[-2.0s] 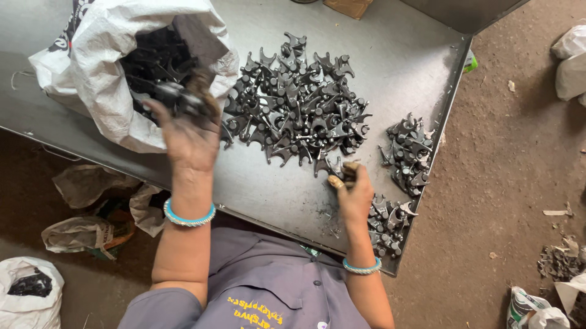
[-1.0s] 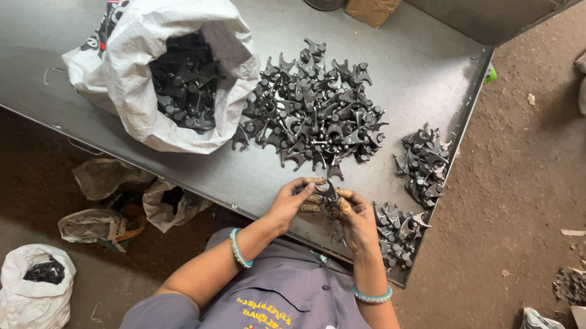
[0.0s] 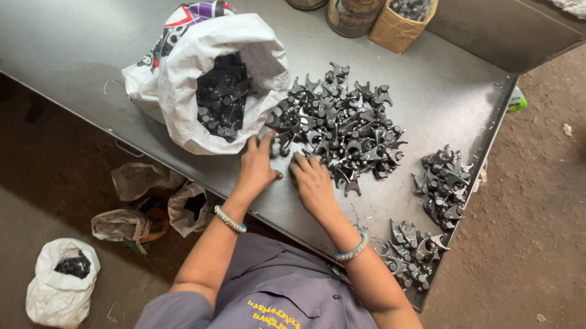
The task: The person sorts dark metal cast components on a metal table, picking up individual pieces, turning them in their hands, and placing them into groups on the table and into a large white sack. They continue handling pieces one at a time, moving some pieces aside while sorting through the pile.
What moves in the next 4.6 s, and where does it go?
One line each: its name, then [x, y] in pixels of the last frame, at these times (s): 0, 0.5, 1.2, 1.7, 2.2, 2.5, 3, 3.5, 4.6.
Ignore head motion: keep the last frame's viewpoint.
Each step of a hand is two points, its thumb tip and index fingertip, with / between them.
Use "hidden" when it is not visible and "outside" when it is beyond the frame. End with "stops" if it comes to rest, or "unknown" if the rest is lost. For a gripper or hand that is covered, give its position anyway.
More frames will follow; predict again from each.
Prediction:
dark metal fork casting: hidden [353, 222] [340, 233] [354, 235] [356, 228] [335, 230] [315, 208] [326, 234] [325, 235]
left hand: [284, 175]/[274, 126] [328, 210]/[325, 177] [329, 194]/[321, 179] [350, 215]/[352, 218] [353, 216]/[351, 219] [342, 199]/[346, 218] [330, 187]/[335, 189] [353, 217]/[349, 221] [352, 211]/[352, 224]
right hand: [296, 178]/[292, 164] [366, 238]/[355, 229] [332, 242]/[341, 223] [367, 244]/[375, 226] [373, 231]/[364, 223] [346, 242]/[352, 230] [342, 238]/[353, 224] [362, 241]/[370, 219] [347, 223]/[355, 226]

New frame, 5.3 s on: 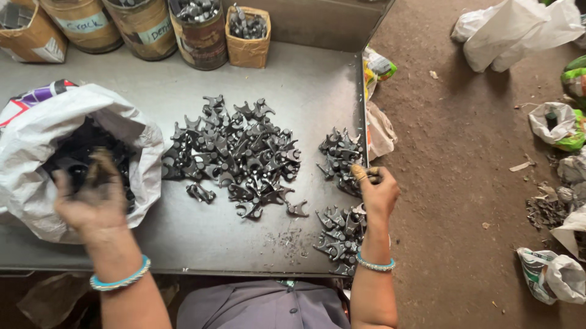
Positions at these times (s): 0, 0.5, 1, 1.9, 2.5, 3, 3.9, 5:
dark metal fork casting: [370, 175] [370, 160] [369, 170] hidden hidden hidden hidden hidden
left hand: [50, 163]/[85, 151] [200, 201]/[176, 177] [217, 200]/[182, 163] [255, 220]/[224, 188] [251, 218]/[221, 189] [254, 210]/[220, 188] stops
right hand: [356, 168]/[369, 173] [362, 150]/[371, 153] [363, 165]/[376, 166] [268, 229]/[267, 214] [267, 227]/[263, 214] stops

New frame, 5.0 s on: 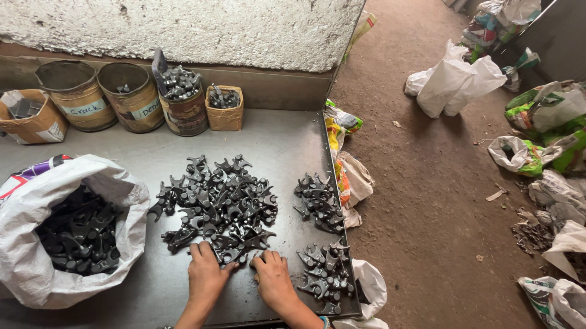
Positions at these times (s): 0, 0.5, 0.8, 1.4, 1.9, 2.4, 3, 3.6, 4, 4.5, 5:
dark metal fork casting: hidden hidden hidden hidden [262, 269] [265, 275] [281, 279] [276, 273] [278, 276] [271, 276] [205, 264]
left hand: [241, 258]/[208, 238] [241, 259]/[207, 240] [240, 258]/[207, 240] [242, 258]/[210, 240] [248, 265]/[217, 241] [231, 273]/[218, 254] [252, 261]/[247, 247] [267, 274]/[264, 271] [266, 273]/[263, 272] [260, 272]/[257, 268] [197, 247]/[199, 238]
right hand: [254, 272]/[249, 259] [255, 272]/[250, 260] [256, 273]/[250, 261] [255, 274]/[251, 260] [254, 276]/[262, 261] [259, 284]/[261, 272] [275, 279]/[279, 269] [291, 262]/[286, 256] [293, 266]/[289, 267] [283, 281]/[285, 272] [267, 257]/[261, 245]

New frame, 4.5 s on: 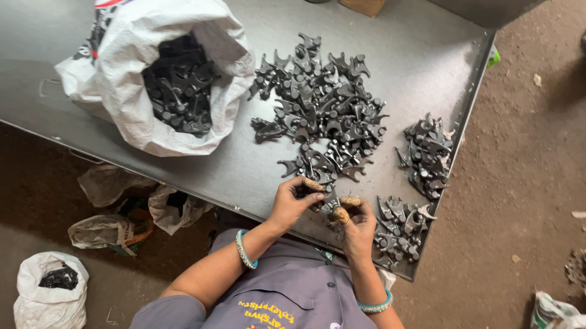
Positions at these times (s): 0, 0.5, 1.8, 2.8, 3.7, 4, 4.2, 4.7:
dark metal fork casting: [331, 200] [277, 163] hidden hidden hidden hidden hidden hidden
dark metal fork casting: hidden hidden [345, 194] [271, 163] hidden hidden hidden hidden
dark metal fork casting: hidden hidden hidden [332, 196] [357, 203] [341, 197] [339, 197] [366, 215]
left hand: [324, 193]/[322, 187] [277, 144]/[280, 134] [316, 175]/[323, 181] [279, 168]/[283, 149] [334, 197]/[327, 194] [334, 192]/[333, 194] [334, 190]/[331, 197] [323, 177]/[320, 184]
right hand: [340, 210]/[344, 201] [332, 178]/[331, 165] [357, 198]/[358, 186] [316, 198]/[336, 182] [370, 206]/[366, 199] [357, 202]/[351, 195] [352, 199]/[348, 192] [349, 213]/[360, 197]

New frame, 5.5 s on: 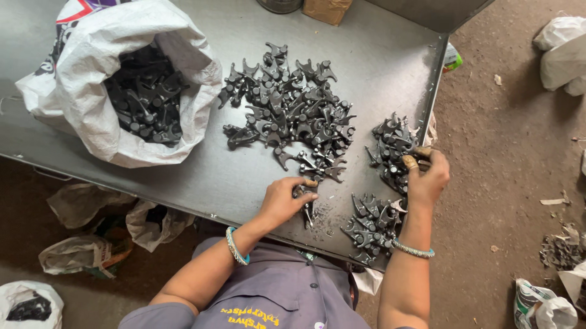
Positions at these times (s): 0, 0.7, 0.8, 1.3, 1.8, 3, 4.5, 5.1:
dark metal fork casting: hidden [322, 206] [330, 202] [353, 206] [323, 206] hidden hidden hidden
dark metal fork casting: hidden [301, 207] [304, 205] [316, 205] [300, 215] [321, 197] hidden hidden
dark metal fork casting: hidden hidden hidden hidden hidden hidden [309, 206] [333, 203]
left hand: [318, 196]/[313, 182] [303, 219]/[299, 184] [307, 217]/[299, 183] [321, 203]/[309, 180] [308, 177]/[323, 192] [320, 196]/[312, 189] [265, 156]/[245, 131] [318, 199]/[307, 183]
right hand: [406, 157]/[420, 152] [314, 217]/[327, 196] [326, 215]/[343, 195] [368, 203]/[356, 201] [337, 206]/[331, 197] [334, 199]/[335, 186] [301, 215]/[311, 205] [342, 200]/[342, 196]

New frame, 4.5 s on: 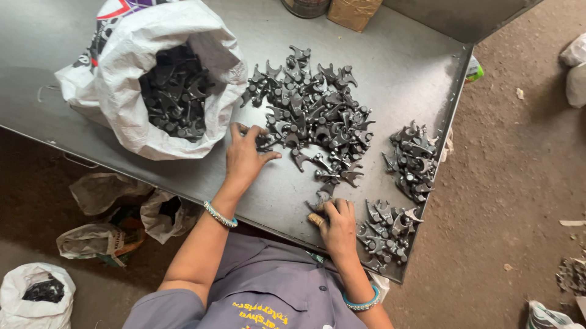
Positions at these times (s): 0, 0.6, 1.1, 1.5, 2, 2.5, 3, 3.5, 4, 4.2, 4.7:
dark metal fork casting: [320, 208] [345, 208] [298, 195] [301, 196] hidden hidden hidden hidden hidden hidden hidden
dark metal fork casting: hidden hidden [333, 187] [342, 209] [331, 209] hidden hidden hidden hidden hidden hidden
handful of dark metal forks: hidden hidden hidden hidden [309, 213] [193, 117] hidden hidden hidden hidden hidden
dark metal fork casting: hidden hidden hidden hidden hidden [349, 196] [349, 186] [357, 189] [339, 203] stops
left hand: [280, 156]/[263, 131] [330, 202]/[320, 185] [316, 194]/[314, 189] [315, 202]/[309, 188] [323, 189]/[326, 198] [156, 109]/[185, 97] [190, 122]/[190, 98] [291, 161]/[290, 152] [328, 201]/[331, 186] [331, 199]/[331, 194] [332, 206]/[329, 197]
right hand: [313, 217]/[323, 208] [354, 206]/[354, 201] [327, 193]/[336, 176] [333, 214]/[346, 201] [340, 212]/[342, 201] [348, 204]/[355, 191] [350, 201]/[357, 182] [347, 191]/[371, 177] [355, 207]/[348, 198] [353, 205]/[340, 200] [354, 204]/[342, 200]

